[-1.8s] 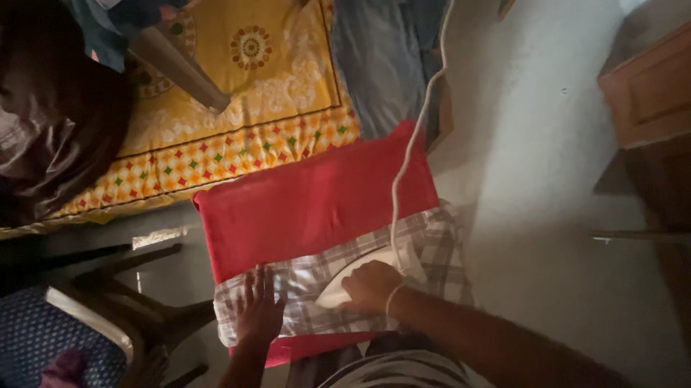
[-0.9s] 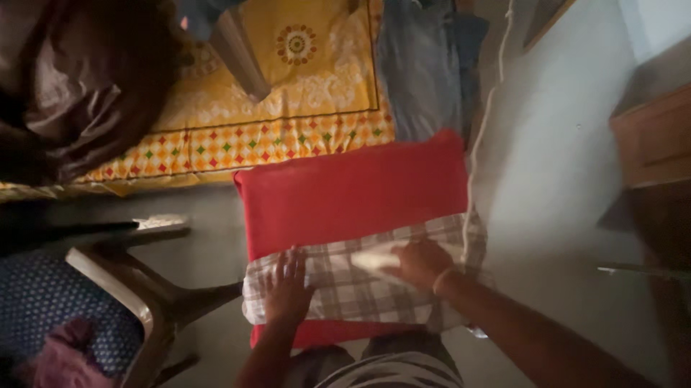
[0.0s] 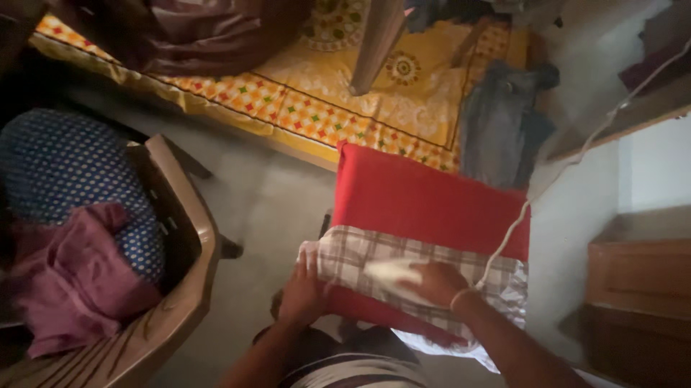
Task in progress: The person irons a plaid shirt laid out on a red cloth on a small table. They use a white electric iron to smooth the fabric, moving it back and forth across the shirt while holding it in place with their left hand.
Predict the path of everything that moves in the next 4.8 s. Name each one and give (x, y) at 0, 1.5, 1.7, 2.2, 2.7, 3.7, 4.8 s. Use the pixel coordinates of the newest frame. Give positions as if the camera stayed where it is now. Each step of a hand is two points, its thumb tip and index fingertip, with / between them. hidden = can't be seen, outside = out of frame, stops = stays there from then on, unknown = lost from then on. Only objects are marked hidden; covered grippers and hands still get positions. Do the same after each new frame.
white electric iron: (417, 281) (464, 269) (445, 275) (420, 261) (414, 259) (433, 289) (478, 272)
left hand: (333, 282)/(312, 250) (318, 258)/(304, 249) (325, 271)/(311, 270) (332, 288)/(326, 283) (331, 280)/(329, 281) (327, 290)/(319, 281) (365, 288)/(354, 244)
right hand: (398, 281)/(406, 265) (442, 278)/(446, 267) (424, 274)/(430, 264) (398, 254)/(408, 247) (391, 251)/(403, 239) (413, 288)/(419, 274) (471, 252)/(479, 261)

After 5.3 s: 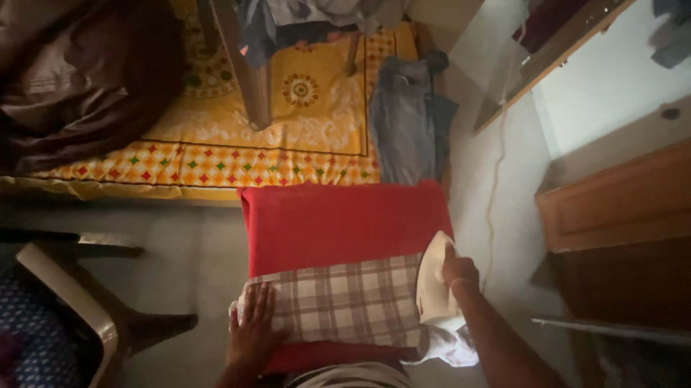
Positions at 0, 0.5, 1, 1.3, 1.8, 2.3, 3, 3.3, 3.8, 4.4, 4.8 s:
white electric iron: (437, 282) (440, 282) (417, 286) (416, 314) (389, 318) (359, 324) (440, 274) (429, 289) (407, 276) (385, 274) (367, 275)
left hand: (288, 332)/(270, 290) (285, 331)/(267, 289) (285, 332)/(264, 291) (284, 335)/(263, 292) (278, 331)/(267, 292) (278, 328)/(269, 288) (280, 327)/(268, 289) (281, 326)/(268, 289) (277, 329)/(265, 290) (274, 328)/(260, 293) (266, 332)/(255, 298)
right hand: (444, 246)/(453, 258) (445, 244)/(455, 263) (403, 277)/(416, 275) (405, 341)/(408, 326) (367, 341)/(378, 326) (335, 345)/(347, 329) (431, 245)/(446, 257) (416, 287)/(422, 277) (390, 266)/(403, 260) (365, 269)/(376, 260) (345, 263)/(358, 257)

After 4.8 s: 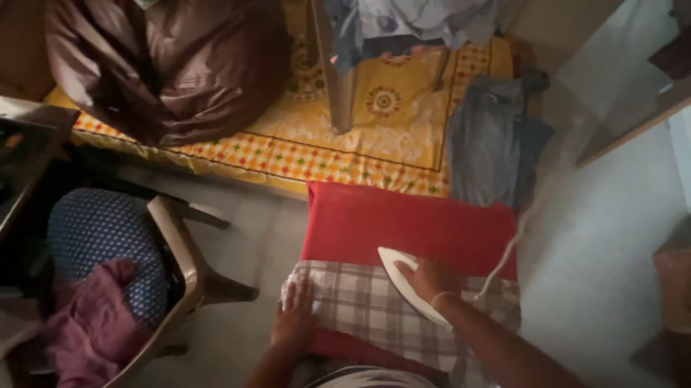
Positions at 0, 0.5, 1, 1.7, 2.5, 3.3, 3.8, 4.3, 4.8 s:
white electric iron: (416, 286) (391, 280) (375, 284) (403, 289) (448, 310) (479, 287) (456, 326) (471, 300) (463, 295)
left hand: (313, 319)/(309, 285) (308, 312)/(311, 283) (310, 306)/(301, 283) (306, 306)/(298, 283) (298, 313)/(288, 284) (283, 327)/(289, 304) (318, 327)/(307, 297) (334, 355)/(323, 309) (352, 369)/(328, 307)
right hand: (395, 269)/(410, 268) (364, 272)/(381, 266) (354, 278)/(369, 271) (380, 283)/(397, 279) (431, 317)/(444, 306) (476, 254)/(484, 267) (448, 354)/(453, 338) (451, 315)/(471, 314) (447, 314)/(464, 306)

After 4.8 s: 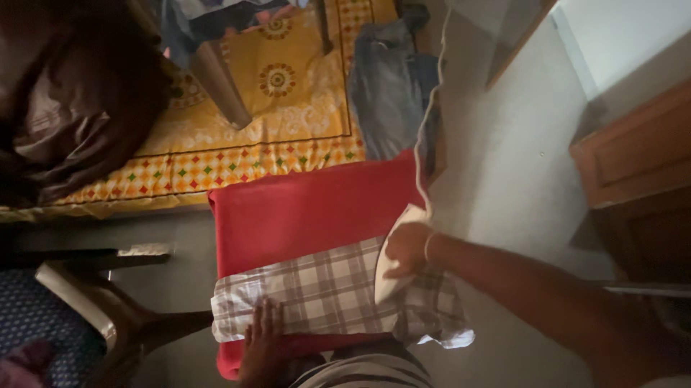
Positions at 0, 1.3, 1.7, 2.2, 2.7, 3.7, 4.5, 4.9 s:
white electric iron: (399, 252) (394, 292) (307, 299) (378, 248) (389, 254) (418, 260) (367, 255) (358, 257)
left hand: (313, 356)/(277, 305) (261, 318)/(241, 292) (265, 315)/(248, 290) (265, 315)/(247, 292) (262, 326)/(264, 311) (289, 326)/(283, 288) (286, 322)/(270, 287) (262, 288)/(252, 266)
right hand: (387, 276)/(404, 262) (374, 297)/(401, 300) (283, 290)/(313, 302) (369, 210)/(386, 230) (382, 221)/(393, 231) (412, 232)/(415, 236) (349, 231)/(369, 253) (338, 233)/(358, 248)

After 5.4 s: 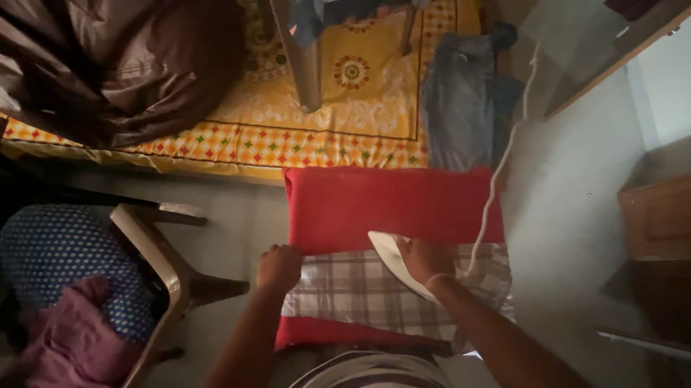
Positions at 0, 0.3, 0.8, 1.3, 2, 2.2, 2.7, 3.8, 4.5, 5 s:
white electric iron: (408, 265) (403, 261) (379, 261) (360, 270) (411, 310) (379, 305) (439, 308) (383, 304) (430, 300) (456, 294)
left hand: (299, 259)/(293, 260) (297, 261)/(290, 253) (318, 305)/(299, 267) (315, 305)/(299, 275) (302, 301)/(293, 276) (305, 307)/(303, 284) (309, 315)/(310, 301) (307, 321)/(308, 299) (306, 324)/(312, 296) (313, 310)/(312, 289)
right hand: (395, 237)/(408, 252) (392, 236)/(405, 258) (364, 243)/(380, 257) (340, 256)/(360, 265) (387, 306)/(404, 304) (355, 299)/(374, 304) (419, 304)/(440, 307) (364, 307)/(381, 307) (411, 295)/(426, 304) (441, 285)/(453, 298)

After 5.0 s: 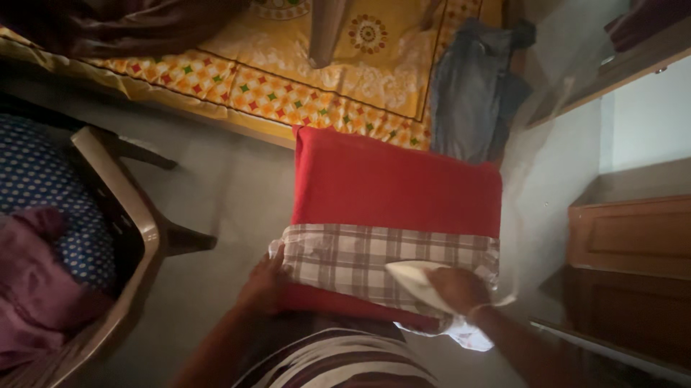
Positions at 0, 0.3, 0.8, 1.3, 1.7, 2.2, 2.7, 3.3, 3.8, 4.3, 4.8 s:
white electric iron: (438, 286) (467, 268) (435, 269) (430, 250) (447, 275) (452, 253) (422, 255) (461, 253) (438, 266) (445, 240) (425, 252)
left hand: (286, 283)/(288, 262) (277, 289)/(281, 269) (269, 299)/(273, 271) (268, 287)/(261, 261) (265, 274)/(260, 247) (253, 279)/(240, 250) (326, 294)/(315, 244) (324, 300)/(313, 246) (314, 301)/(304, 247) (314, 302)/(303, 244) (309, 305)/(302, 247)
right hand: (427, 276)/(434, 289) (473, 239)/(476, 239) (415, 276)/(426, 277) (434, 226)/(429, 234) (464, 250)/(456, 266) (446, 234)/(455, 228) (409, 250)/(416, 236) (437, 278)/(441, 265) (443, 257)/(453, 260) (456, 222)/(465, 216) (435, 237)/(449, 233)

